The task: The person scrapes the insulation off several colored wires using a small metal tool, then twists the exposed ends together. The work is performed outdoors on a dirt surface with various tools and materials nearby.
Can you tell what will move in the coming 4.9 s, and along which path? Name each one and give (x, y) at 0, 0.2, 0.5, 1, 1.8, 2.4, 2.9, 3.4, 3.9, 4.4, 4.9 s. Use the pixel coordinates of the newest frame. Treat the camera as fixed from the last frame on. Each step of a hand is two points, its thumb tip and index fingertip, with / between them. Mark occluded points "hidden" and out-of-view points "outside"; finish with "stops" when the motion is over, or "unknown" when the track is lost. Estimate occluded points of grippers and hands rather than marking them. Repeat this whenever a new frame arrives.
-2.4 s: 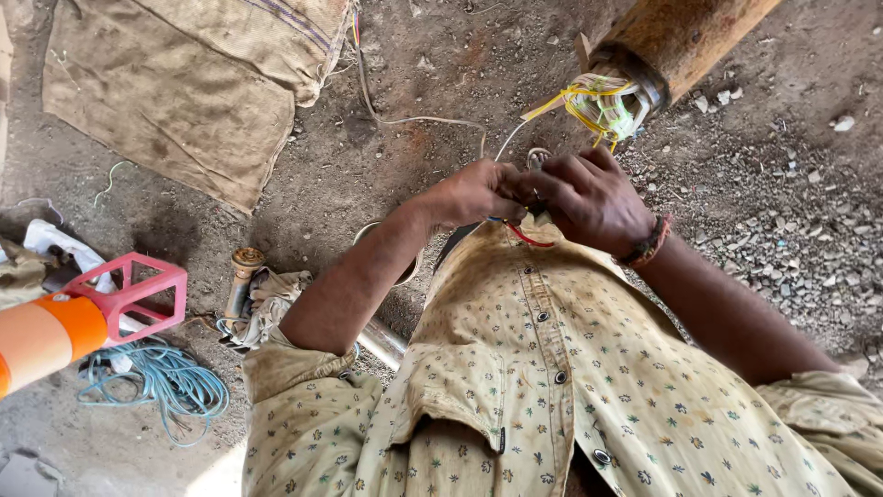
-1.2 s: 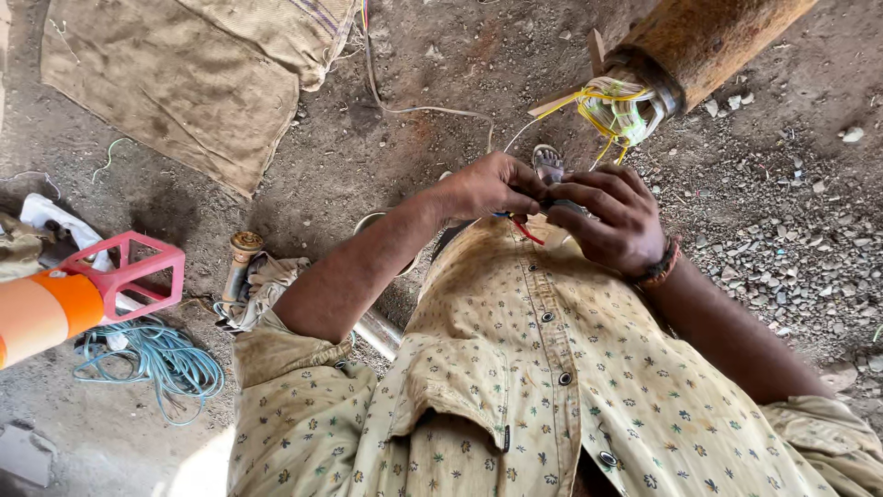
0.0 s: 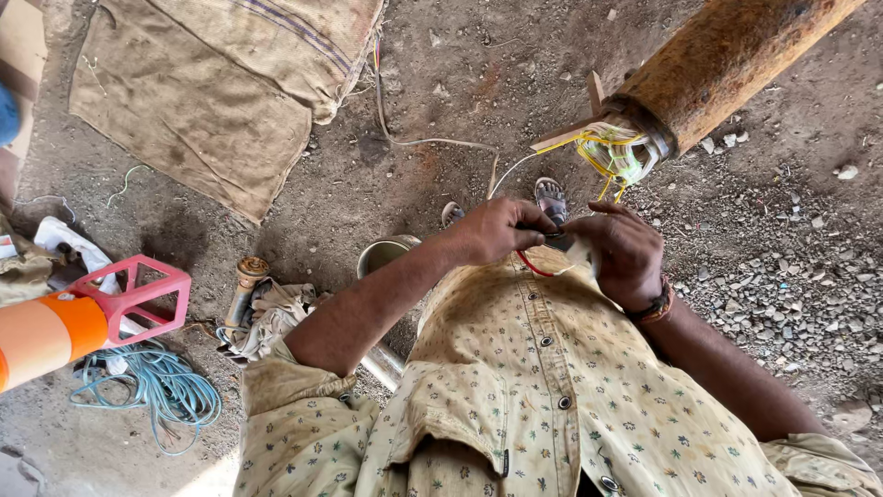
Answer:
black tape strip with pale backing: (575, 250) (575, 206) (549, 205) (548, 246) (538, 197) (563, 262) (549, 187) (554, 249) (555, 205) (564, 198) (540, 232)
left hand: (544, 243)/(553, 235) (548, 246)/(549, 216) (542, 236)/(552, 212) (547, 239)/(558, 235) (540, 235)/(542, 222) (541, 243)/(552, 234) (548, 233)/(548, 222) (541, 241)/(553, 233) (551, 243)/(546, 229) stops
right hand: (575, 222)/(572, 221) (580, 207)/(571, 195) (552, 207)/(552, 208) (552, 237)/(548, 229) (548, 206)/(553, 207) (571, 223)/(561, 227) (551, 210)/(553, 211) (562, 235)/(556, 228) (559, 206)/(558, 204) (571, 195)/(568, 197) (631, 254)/(629, 249)

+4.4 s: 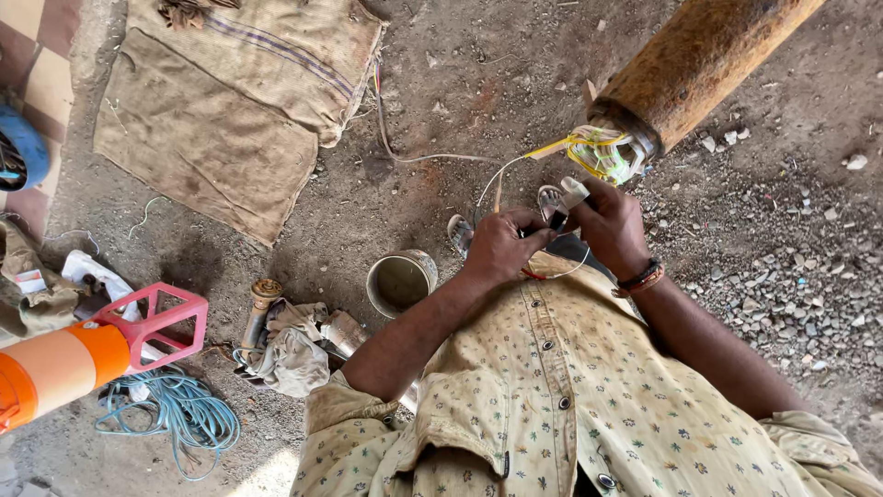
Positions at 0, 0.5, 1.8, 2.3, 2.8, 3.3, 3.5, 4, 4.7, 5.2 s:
bunch of spliced colored wires: (533, 243) (532, 241) (525, 248) (537, 242) (522, 249) (534, 239) (536, 243) (523, 246) (513, 245) (534, 238)
black tape strip with pale backing: (566, 202) (544, 235) (548, 238) (544, 220) (549, 233) (541, 217) (539, 219) (544, 232) (542, 227) (541, 220)
right hand: (572, 198)/(569, 200) (636, 254)/(634, 249) (551, 231)/(547, 208) (547, 202)/(547, 199) (548, 238)/(547, 213) (547, 204)/(549, 202) (545, 215)/(542, 206) (557, 214)/(558, 208) (550, 230)/(549, 219) (549, 216)/(547, 208)

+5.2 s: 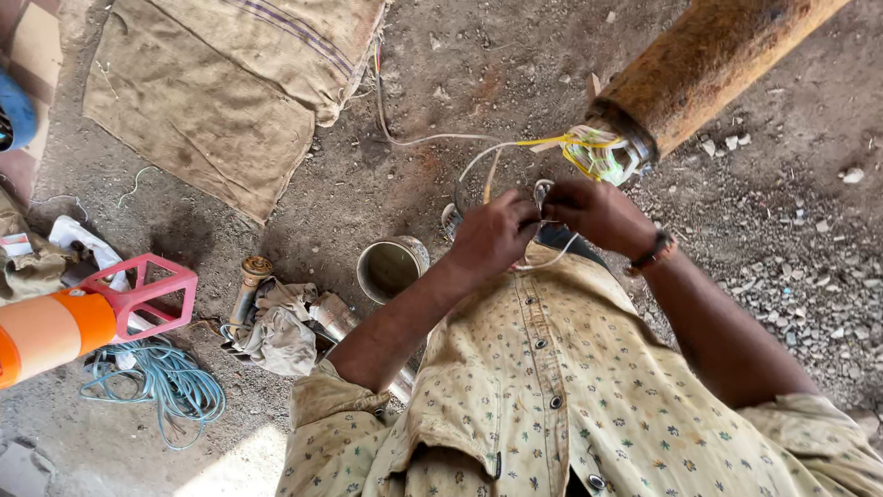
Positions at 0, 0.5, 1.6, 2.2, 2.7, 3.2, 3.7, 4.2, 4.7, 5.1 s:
bunch of spliced colored wires: (533, 232) (523, 230) (534, 230) (519, 228) (518, 228) (523, 226) (520, 228) (519, 225) (524, 230) (511, 241)
black tape strip with pale backing: (541, 214) (548, 213) (541, 213) (545, 213) (545, 214) (544, 210) (535, 209) (531, 211) (533, 210) (527, 227)
right hand: (549, 211)/(547, 203) (563, 199)/(563, 192) (547, 205)/(549, 207) (558, 202)/(557, 198) (548, 217)/(545, 198) (556, 193)/(549, 187) (542, 208)/(533, 194) (539, 206)/(538, 202) (529, 199)/(522, 193) (539, 226)/(537, 217)

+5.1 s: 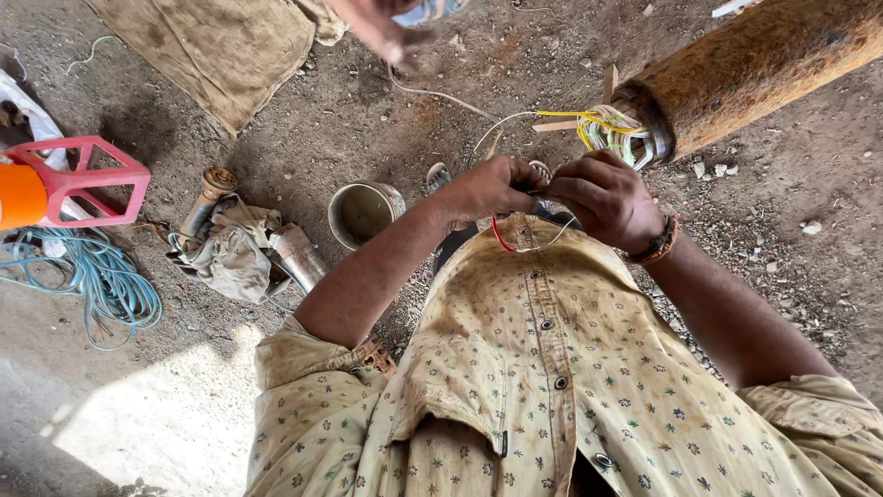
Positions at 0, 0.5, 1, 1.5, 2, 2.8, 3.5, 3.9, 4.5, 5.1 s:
bunch of spliced colored wires: (520, 206) (534, 201) (521, 208) (535, 198) (523, 205) (541, 198) (514, 213) (525, 205) (529, 212) (521, 218)
left hand: (554, 209)/(561, 195) (547, 191)/(547, 176) (553, 213)/(559, 196) (548, 198)/(551, 180) (548, 216)/(558, 200) (552, 194)/(554, 176) (534, 215)/(543, 206) (545, 203)/(543, 140) (534, 205)/(545, 189) (530, 213)/(519, 200)
right hand: (552, 196)/(553, 186) (546, 165)/(539, 169) (546, 197)/(547, 189) (549, 168)/(537, 172) (546, 198)/(547, 188) (542, 172)/(534, 181) (543, 213)/(537, 203) (542, 186)/(542, 187) (539, 190)/(531, 193) (539, 203)/(538, 184)

